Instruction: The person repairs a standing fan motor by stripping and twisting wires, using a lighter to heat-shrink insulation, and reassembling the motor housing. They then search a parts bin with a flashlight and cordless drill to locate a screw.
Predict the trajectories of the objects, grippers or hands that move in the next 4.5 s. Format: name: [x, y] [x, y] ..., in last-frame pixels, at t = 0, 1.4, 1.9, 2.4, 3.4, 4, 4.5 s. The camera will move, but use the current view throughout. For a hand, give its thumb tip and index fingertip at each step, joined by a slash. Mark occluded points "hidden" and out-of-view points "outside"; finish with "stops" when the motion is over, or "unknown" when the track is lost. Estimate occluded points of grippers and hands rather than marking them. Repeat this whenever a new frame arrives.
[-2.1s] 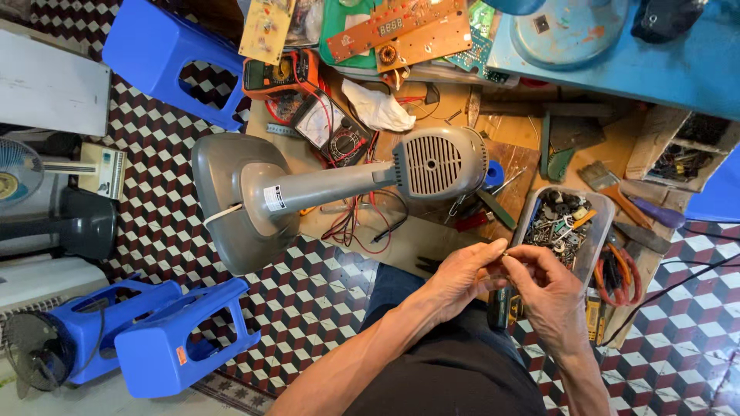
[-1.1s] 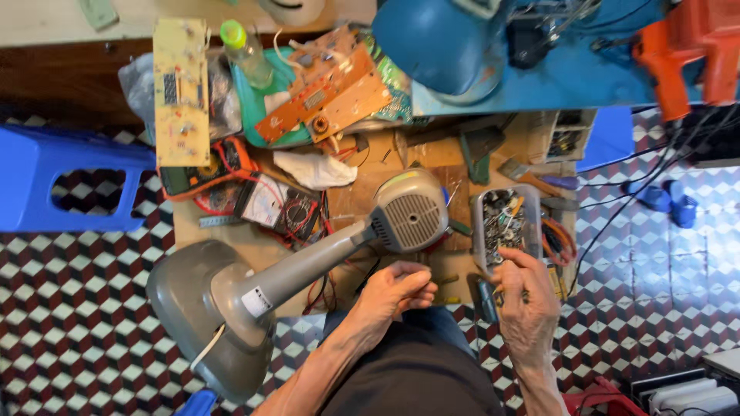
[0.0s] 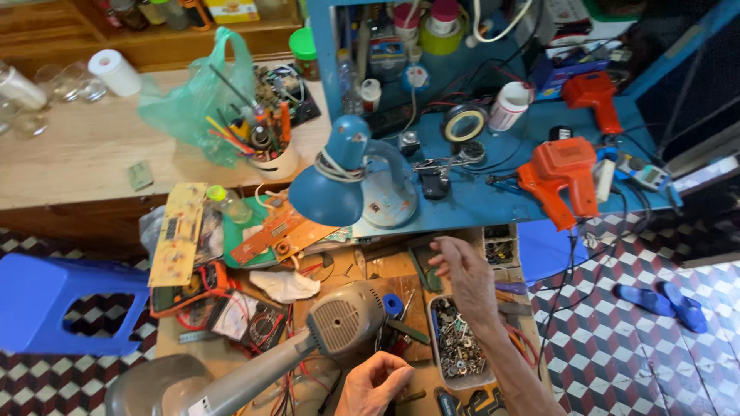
black flashlight with gold rim: hidden hidden [416, 337] [296, 399] [348, 393] outside outside
small metal screw: hidden [331, 326] [298, 339] [300, 335] hidden hidden hidden
left hand: [407, 371]/[406, 371] [322, 337]/[322, 332] [291, 346]/[294, 338] [292, 348]/[296, 340] [294, 393]/[304, 387] [339, 365]/[341, 366] outside/[299, 394]

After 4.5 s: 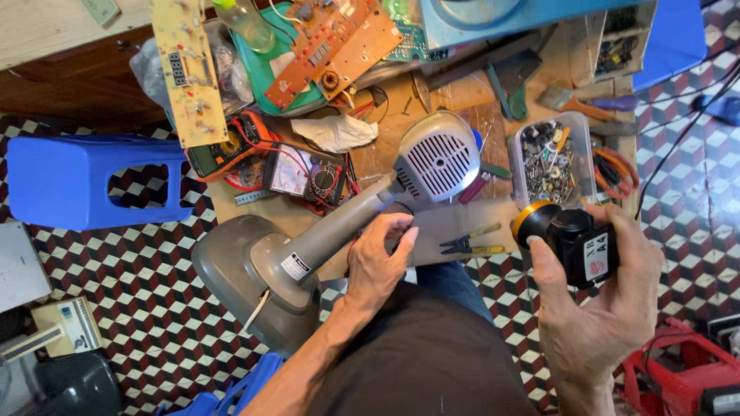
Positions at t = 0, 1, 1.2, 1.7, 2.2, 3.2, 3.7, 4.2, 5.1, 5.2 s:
black flashlight with gold rim: [567, 239] [496, 202] [494, 203] [458, 229] [461, 239] [509, 213] [643, 226] [709, 297] outside outside
left hand: [417, 236]/[406, 217] [441, 191]/[392, 113] [442, 191]/[393, 114] [441, 191]/[392, 116] [444, 192]/[394, 114] [443, 198]/[393, 122] [437, 205]/[390, 130] [447, 218]/[394, 144] [566, 220]/[570, 214] [571, 217]/[575, 212]
right hand: [537, 245]/[603, 217] [474, 214]/[525, 155] [473, 217]/[524, 158] [445, 248]/[461, 196] [451, 263]/[455, 213] [481, 222]/[541, 161] [605, 224]/[695, 187] [680, 292]/outside [720, 271]/outside [718, 270]/outside

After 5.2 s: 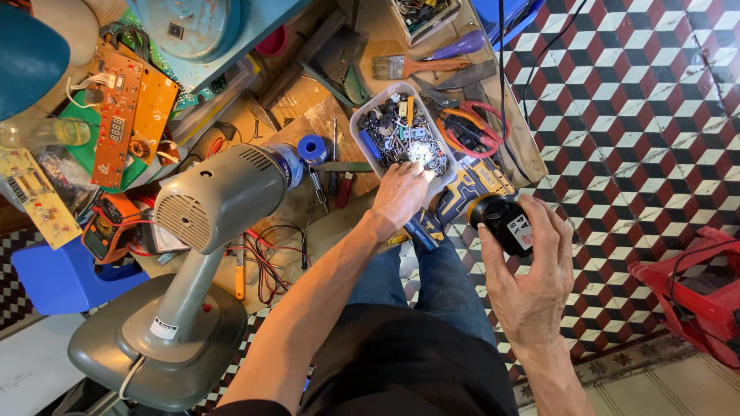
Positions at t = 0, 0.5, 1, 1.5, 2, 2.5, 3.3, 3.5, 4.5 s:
black flashlight with gold rim: [504, 222] [495, 235] [478, 234] [461, 231] [458, 236] [465, 231] stops
left hand: [422, 188]/[428, 179] [429, 176]/[425, 172] [419, 177]/[420, 164] [405, 182]/[413, 168] [408, 181]/[414, 174] [414, 183]/[418, 161] [421, 169]/[419, 168] [423, 183]/[419, 178] [427, 158]/[427, 156]
right hand: [481, 237]/[526, 200] [473, 248]/[519, 219] [456, 248]/[501, 219] [438, 244]/[479, 217] [436, 246]/[477, 224] [439, 242]/[482, 218] stops

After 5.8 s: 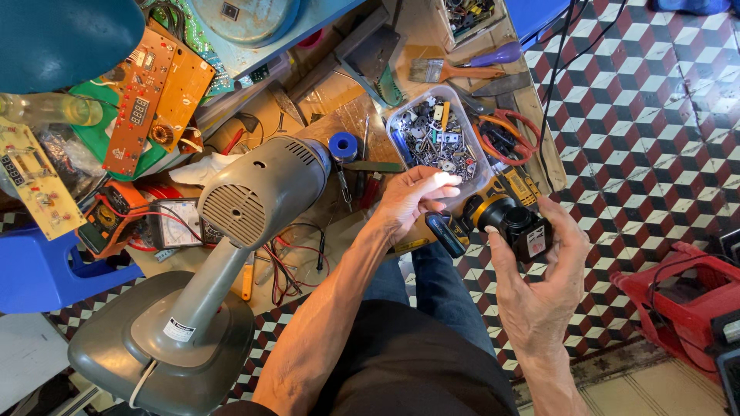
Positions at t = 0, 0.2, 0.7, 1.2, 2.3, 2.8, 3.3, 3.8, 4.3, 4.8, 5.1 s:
black flashlight with gold rim: [515, 225] [514, 231] [530, 192] [562, 126] [560, 145] [565, 132] [540, 127] [525, 117] [527, 117] [533, 114] [537, 118]
left hand: [436, 176]/[442, 176] [421, 182]/[422, 189] [450, 200]/[440, 181] [457, 166]/[437, 151] [448, 150]/[437, 137] [449, 153]/[428, 136] [463, 161]/[460, 154] [453, 152]/[438, 146] [440, 135]/[424, 133] [455, 139]/[449, 138] [459, 138]/[448, 131]
right hand: [491, 240]/[544, 208] [490, 242]/[540, 212] [509, 205]/[545, 163] [545, 147]/[565, 96] [545, 168]/[561, 117] [551, 154]/[568, 103] [524, 147]/[535, 96] [510, 138]/[521, 85] [512, 139]/[526, 82] [521, 139]/[533, 82] [528, 142]/[541, 85]

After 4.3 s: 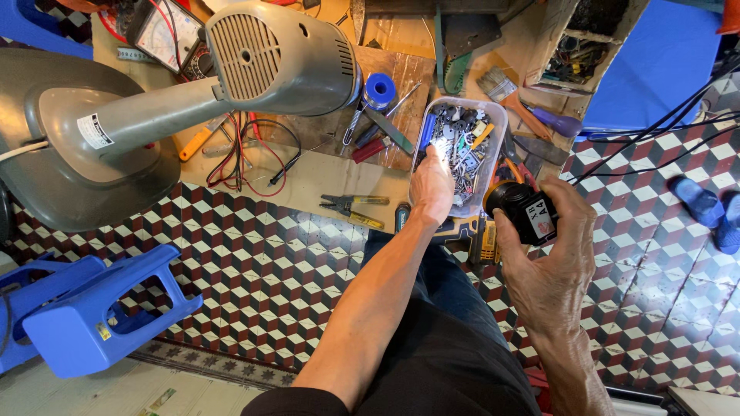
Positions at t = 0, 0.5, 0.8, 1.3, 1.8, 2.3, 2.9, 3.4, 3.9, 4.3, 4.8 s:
black flashlight with gold rim: [523, 213] [527, 213] [529, 215] [536, 218] [519, 218] [499, 204] [456, 189] [480, 183] [534, 204] [532, 210] [603, 19]
left hand: [444, 166]/[433, 154] [453, 180]/[449, 176] [456, 183]/[453, 169] [452, 191]/[460, 167] [447, 199]/[444, 171] [399, 223]/[398, 212] [304, 154]/[299, 151] [315, 126]/[311, 122] [301, 124]/[296, 122] [428, 177]/[424, 170] [428, 189]/[433, 170]
right hand: [497, 220]/[545, 185] [503, 225]/[550, 189] [506, 232]/[553, 196] [509, 243]/[558, 207] [484, 250]/[525, 212] [455, 232]/[487, 200] [406, 216]/[427, 172] [433, 201]/[464, 155] [495, 218]/[540, 179] [505, 228]/[551, 191] [595, 41]/outside

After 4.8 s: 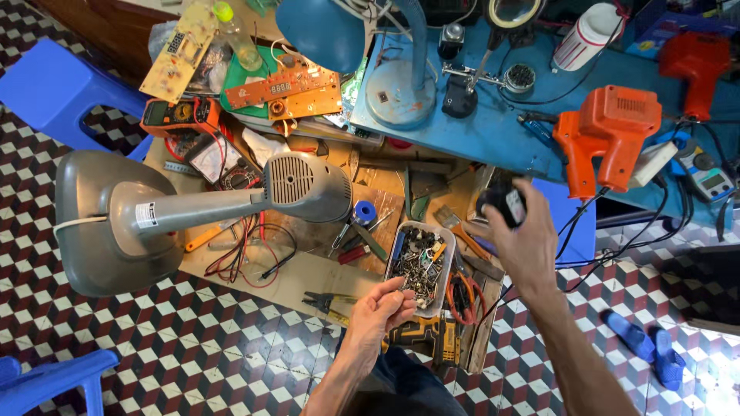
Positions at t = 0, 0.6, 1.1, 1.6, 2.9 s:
black flashlight with gold rim: [502, 201] [497, 156] stops
yellow and black cordless drill: [421, 335] [421, 335] [421, 335] [405, 348] outside
small metal screw: hidden hidden hidden [296, 279] [228, 270]
left hand: [397, 294]/[401, 283] [366, 296]/[368, 286] [319, 315]/[324, 311] [286, 280]/[307, 281] [208, 265]/[234, 257]
right hand: [489, 214]/[517, 187] [506, 250]/[526, 231] [401, 358]/[398, 360] [405, 326]/[407, 334] outside

